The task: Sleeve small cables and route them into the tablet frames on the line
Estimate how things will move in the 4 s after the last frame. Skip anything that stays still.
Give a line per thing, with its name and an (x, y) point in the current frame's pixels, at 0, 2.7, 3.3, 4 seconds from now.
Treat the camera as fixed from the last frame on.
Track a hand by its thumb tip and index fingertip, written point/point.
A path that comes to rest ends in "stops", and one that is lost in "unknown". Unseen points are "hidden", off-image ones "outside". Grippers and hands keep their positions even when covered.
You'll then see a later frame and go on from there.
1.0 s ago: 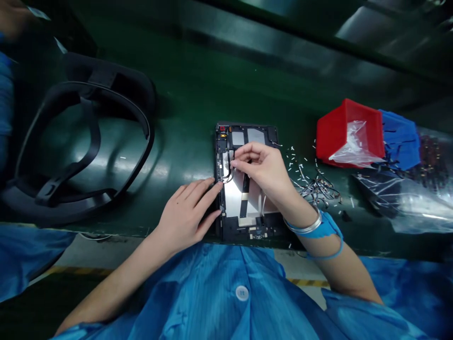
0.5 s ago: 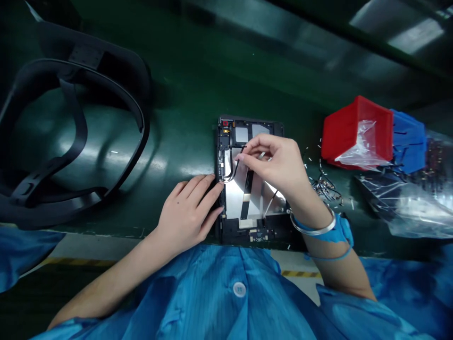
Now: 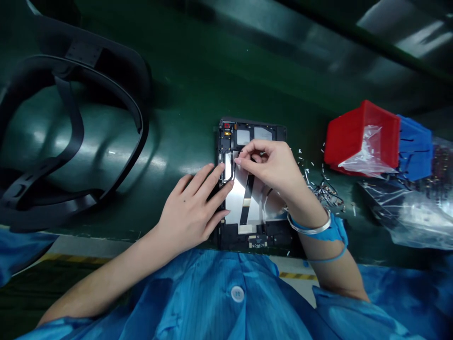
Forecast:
right hand: (237, 160)/(239, 162) (337, 240)/(333, 229) (345, 220)/(342, 221) (350, 230)/(349, 231)

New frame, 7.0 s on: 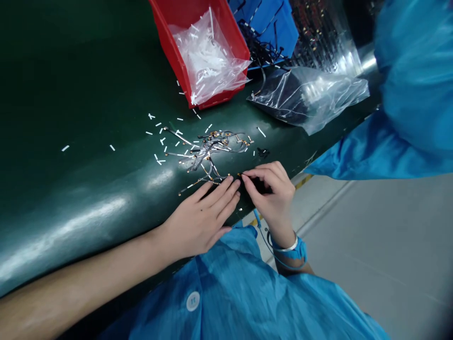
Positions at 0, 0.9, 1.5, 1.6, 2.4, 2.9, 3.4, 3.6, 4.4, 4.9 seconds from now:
left hand: (237, 226)/(238, 194) (235, 223)/(239, 196) (223, 212)/(229, 190) (225, 213)/(229, 189) (224, 214)/(229, 188) (213, 209)/(223, 194) (194, 204)/(208, 180) (182, 210)/(197, 194) (198, 220)/(212, 196) (202, 234)/(214, 214)
right hand: (246, 174)/(242, 177) (260, 174)/(256, 173) (238, 175)/(235, 177) (234, 174)/(231, 176) (236, 188)/(224, 175) (242, 185)/(228, 176) (266, 170)/(258, 164) (264, 172)/(255, 165) (260, 171)/(254, 168) (272, 167)/(268, 167)

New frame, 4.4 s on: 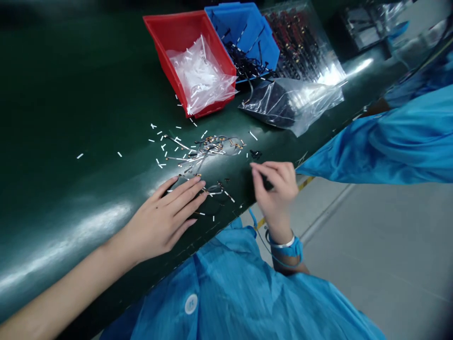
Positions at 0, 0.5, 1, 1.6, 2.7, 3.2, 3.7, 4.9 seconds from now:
left hand: (196, 217)/(208, 195) (199, 230)/(210, 211) (198, 222)/(204, 198) (200, 223)/(206, 196) (200, 221)/(205, 196) (198, 220)/(205, 197) (193, 218)/(202, 203) (190, 219)/(195, 207)
right hand: (252, 171)/(245, 168) (263, 167)/(259, 167) (255, 174)/(252, 173) (202, 179)/(199, 182) (215, 183)/(196, 179) (222, 181)/(207, 176) (256, 160)/(253, 163) (248, 169)/(252, 174)

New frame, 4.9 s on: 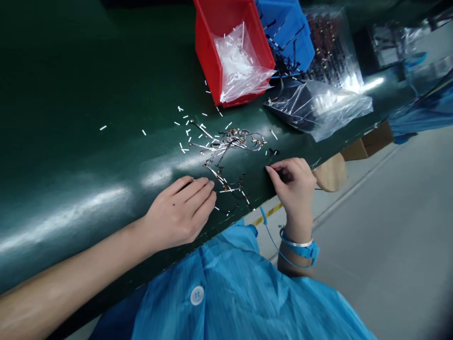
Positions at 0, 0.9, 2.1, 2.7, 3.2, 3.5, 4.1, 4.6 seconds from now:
thin black cable: hidden hidden hidden (197, 180) (174, 151) (163, 136) (163, 142) (152, 141)
left hand: (211, 206)/(216, 196) (238, 244)/(246, 203) (181, 209)/(192, 196) (227, 204)/(202, 204) (174, 144)/(173, 122) (163, 139)/(160, 108) (157, 140)/(136, 76) (159, 146)/(157, 78)
right hand: (268, 166)/(271, 171) (271, 165)/(268, 170) (206, 213)/(206, 215) (194, 180)/(200, 177) (225, 53)/(216, 76) (168, 109)/(161, 111) (210, 63)/(194, 63) (158, 119)/(149, 130)

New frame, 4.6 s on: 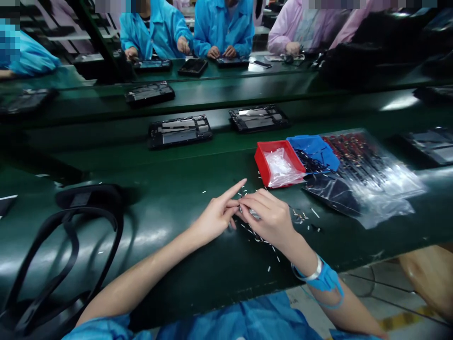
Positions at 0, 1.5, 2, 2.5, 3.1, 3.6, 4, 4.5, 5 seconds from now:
black tablet frame with silver panels: (180, 130) hidden (237, 112) (220, 144) (185, 215) (215, 236) stops
black tablet frame with silver panels: (258, 118) (258, 118) (258, 118) (233, 163) (194, 230) hidden hidden hidden hidden
thin black cable: (239, 207) hidden hidden hidden hidden (185, 248) (184, 230) (185, 228) (186, 227)
right hand: (247, 200)/(241, 203) (276, 186)/(265, 182) (282, 188)/(272, 183) (285, 188)/(277, 183) (280, 190)/(276, 185) (181, 239)/(186, 228) (183, 218)/(183, 212) (184, 212)/(187, 214) (184, 211)/(186, 212)

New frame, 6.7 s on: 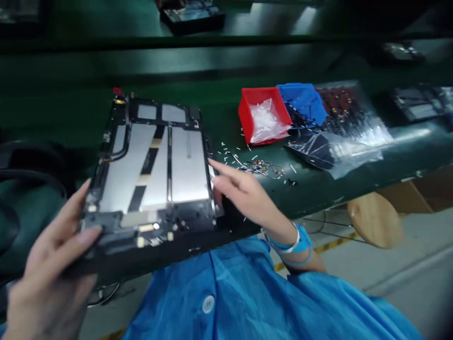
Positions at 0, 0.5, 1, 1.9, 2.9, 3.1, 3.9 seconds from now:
black tablet frame with silver panels: (152, 175) (112, 119) (86, 82) stops
thin black cable: hidden (242, 195) (238, 185) (229, 160) (222, 155) (217, 153) (157, 197)
right hand: (214, 176)/(205, 160) (253, 195)/(251, 200) (260, 187)/(258, 194) (232, 157)/(228, 164) (232, 138)/(228, 147) (257, 120)/(250, 113) (151, 183)/(150, 174)

